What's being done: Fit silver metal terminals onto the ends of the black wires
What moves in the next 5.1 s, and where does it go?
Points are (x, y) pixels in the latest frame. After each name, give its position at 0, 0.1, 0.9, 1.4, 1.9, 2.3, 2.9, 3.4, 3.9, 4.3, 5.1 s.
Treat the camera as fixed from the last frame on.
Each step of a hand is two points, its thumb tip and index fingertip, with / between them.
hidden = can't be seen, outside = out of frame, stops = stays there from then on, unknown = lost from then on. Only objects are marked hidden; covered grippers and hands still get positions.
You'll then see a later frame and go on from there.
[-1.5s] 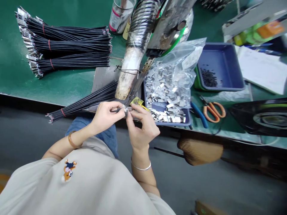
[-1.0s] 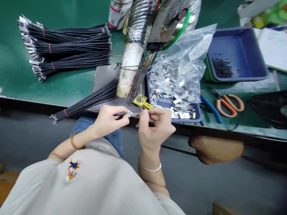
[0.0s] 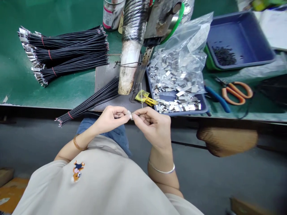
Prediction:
thin silver solder wire: (142, 97) (142, 98) (141, 93) (143, 92) (158, 98) (166, 102) (168, 98) (133, 99) (133, 100) (133, 101) (146, 100)
black wire: (119, 115) (119, 113) (119, 105) (119, 107) (121, 130) hidden hidden hidden hidden hidden hidden
silver metal terminal: (132, 115) (136, 113) (132, 104) (133, 105) (132, 131) hidden hidden hidden hidden hidden hidden
black wire: hidden hidden hidden hidden hidden hidden (139, 122) (119, 112) (121, 113) (122, 113) (116, 110)
silver metal terminal: hidden hidden hidden hidden hidden hidden (174, 102) (133, 107) (133, 108) (134, 109) (140, 105)
left hand: (135, 119)/(129, 121) (135, 116)/(130, 119) (133, 106)/(131, 108) (132, 107)/(130, 112) (125, 131)/(126, 136) (122, 107)/(123, 109) (137, 123)/(138, 125) (134, 113)/(129, 114) (133, 114)/(131, 115) (132, 113)/(132, 115) (134, 112)/(128, 114)
right hand: (134, 115)/(134, 119) (143, 112)/(143, 115) (136, 107)/(135, 110) (136, 112)/(136, 116) unknown

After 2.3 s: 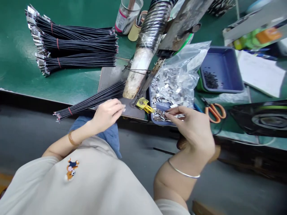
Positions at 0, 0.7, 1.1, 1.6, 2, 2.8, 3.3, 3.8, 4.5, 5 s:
thin silver solder wire: (161, 111) (164, 107) (136, 103) (135, 104) (135, 105) (148, 106) (137, 101) stops
black wire: hidden (138, 126) (120, 114) (121, 114) (122, 115) (118, 111) (118, 110) stops
silver metal terminal: hidden (169, 112) (134, 111) (134, 112) (134, 113) (141, 110) (134, 110) stops
left hand: (123, 109)/(123, 111) (135, 126)/(136, 128) (136, 116)/(129, 117) (133, 117)/(131, 119) (132, 116)/(131, 119) (136, 116)/(128, 117) (135, 113)/(131, 115) (135, 109)/(131, 111) (131, 109)/(131, 112) (130, 111)/(129, 115)
right hand: (163, 112)/(170, 117) (169, 113)/(172, 114) (136, 115)/(135, 116) (135, 116)/(133, 116) (137, 116)/(134, 116) (145, 117)/(141, 116) (135, 116)/(136, 118) (135, 112)/(135, 115) stops

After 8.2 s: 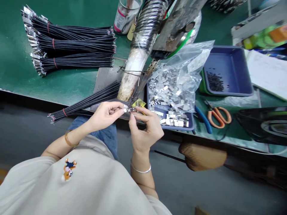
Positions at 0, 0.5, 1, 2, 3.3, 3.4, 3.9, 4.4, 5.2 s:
thin silver solder wire: (137, 100) (139, 103) (138, 103) (138, 102) (159, 114) (167, 118) (168, 116) (167, 111) (157, 106)
black wire: (114, 110) (117, 121) (115, 112) (115, 111) (108, 107) hidden hidden hidden hidden
silver metal terminal: (131, 109) (131, 119) (129, 112) (129, 110) (116, 103) hidden hidden hidden hidden
black wire: hidden hidden hidden hidden hidden (112, 89) (120, 103) (119, 102) (124, 125)
silver metal terminal: hidden hidden hidden hidden hidden hidden (159, 111) (170, 117) (165, 115)
left hand: (126, 112)/(126, 115) (125, 119)/(130, 122) (127, 115)/(125, 118) (124, 112)/(123, 116) (116, 105)/(118, 105) (112, 96)/(114, 95) (116, 105)/(117, 108) (116, 109)/(116, 109) (126, 125)/(121, 124)
right hand: (132, 115)/(132, 118) (139, 113)/(141, 117) (131, 117)/(132, 119) (130, 117)/(130, 120) (161, 113)/(166, 120) (156, 111)/(162, 117) (158, 110)/(163, 115) (179, 112)/(179, 118) (170, 120)/(168, 122)

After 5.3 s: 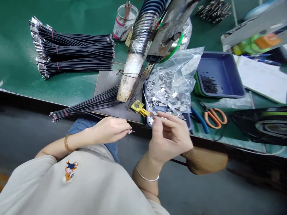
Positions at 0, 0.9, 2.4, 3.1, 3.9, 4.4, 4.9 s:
thin silver solder wire: (147, 105) (130, 107) (135, 104) (136, 103) (134, 103) (133, 102) (135, 103)
black wire: (126, 130) (115, 119) (114, 112) (117, 108) stops
silver metal terminal: (154, 113) (127, 115) (130, 112) stops
left hand: (129, 129)/(127, 131) (123, 120)/(123, 124) (127, 115)/(125, 117) (127, 111)/(126, 112) (126, 114)/(126, 116) stops
right hand: (155, 118)/(153, 119) (129, 119)/(127, 120) (132, 120)/(131, 120) (130, 115)/(129, 116) (130, 115)/(129, 117) (129, 114)/(129, 116) (130, 116)/(130, 118)

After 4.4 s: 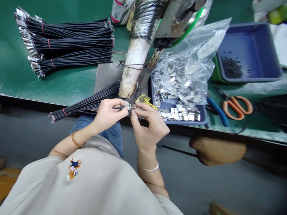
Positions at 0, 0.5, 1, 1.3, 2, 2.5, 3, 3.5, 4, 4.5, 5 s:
thin silver solder wire: (136, 97) (139, 99) (135, 101) (138, 101) (137, 107) (134, 98) (139, 100) (139, 99) (144, 105) (144, 104) (133, 106)
black wire: (118, 107) (119, 107) (119, 108) (118, 110) (117, 111) (119, 108) (119, 110) (118, 110) (122, 115) (117, 117) (116, 116)
silver metal terminal: (133, 106) (133, 107) (133, 107) (133, 109) (132, 111) (134, 106) (133, 109) (132, 109) (136, 116) (134, 115) (129, 116)
left hand: (130, 110)/(130, 110) (129, 111)/(130, 112) (130, 110)/(130, 111) (128, 112)/(129, 114) (127, 113)/(129, 116) (130, 109)/(128, 110) (129, 110)/(128, 112) (129, 110)/(129, 112) (129, 117)/(132, 119) (126, 120)/(124, 122) (131, 119)/(125, 121)
right hand: (133, 111)/(132, 113) (133, 113)/(134, 116) (133, 111)/(132, 114) (135, 115)/(135, 116) (136, 114)/(137, 116) (133, 110)/(132, 112) (134, 113)/(134, 117) (132, 114)/(132, 119) (143, 113)/(146, 116) (138, 117)/(136, 117) (132, 116)/(131, 120)

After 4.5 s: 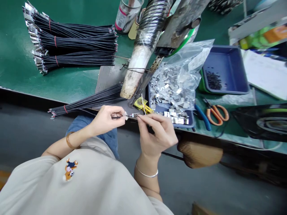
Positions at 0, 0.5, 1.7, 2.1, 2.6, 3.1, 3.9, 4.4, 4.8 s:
thin silver solder wire: (143, 105) (133, 106) (141, 100) (139, 101) (139, 101) (181, 117) (172, 105) (137, 105) (136, 104)
black wire: (117, 116) (116, 116) (117, 109) (117, 107) (116, 107) (117, 128) hidden hidden hidden
silver metal terminal: (134, 115) (129, 116) (132, 109) (132, 106) (131, 106) (127, 133) hidden hidden hidden
black wire: hidden hidden hidden hidden hidden hidden (124, 103) (117, 115) (117, 116)
silver metal terminal: hidden hidden hidden hidden hidden hidden (174, 107) (133, 112) (130, 113)
left hand: (126, 120)/(124, 121) (131, 118)/(125, 121) (130, 110)/(127, 114) (129, 108)/(128, 111) (128, 109)/(126, 112) (123, 131)/(124, 134) (119, 105)/(119, 107) (129, 117)/(128, 119) (130, 119)/(129, 122)
right hand: (137, 117)/(136, 117) (131, 116)/(131, 120) (133, 115)/(133, 119) (133, 114)/(133, 118) (132, 115)/(133, 119) (205, 134)/(211, 133) (174, 106)/(176, 112) (136, 115)/(135, 116) (132, 116)/(131, 118)

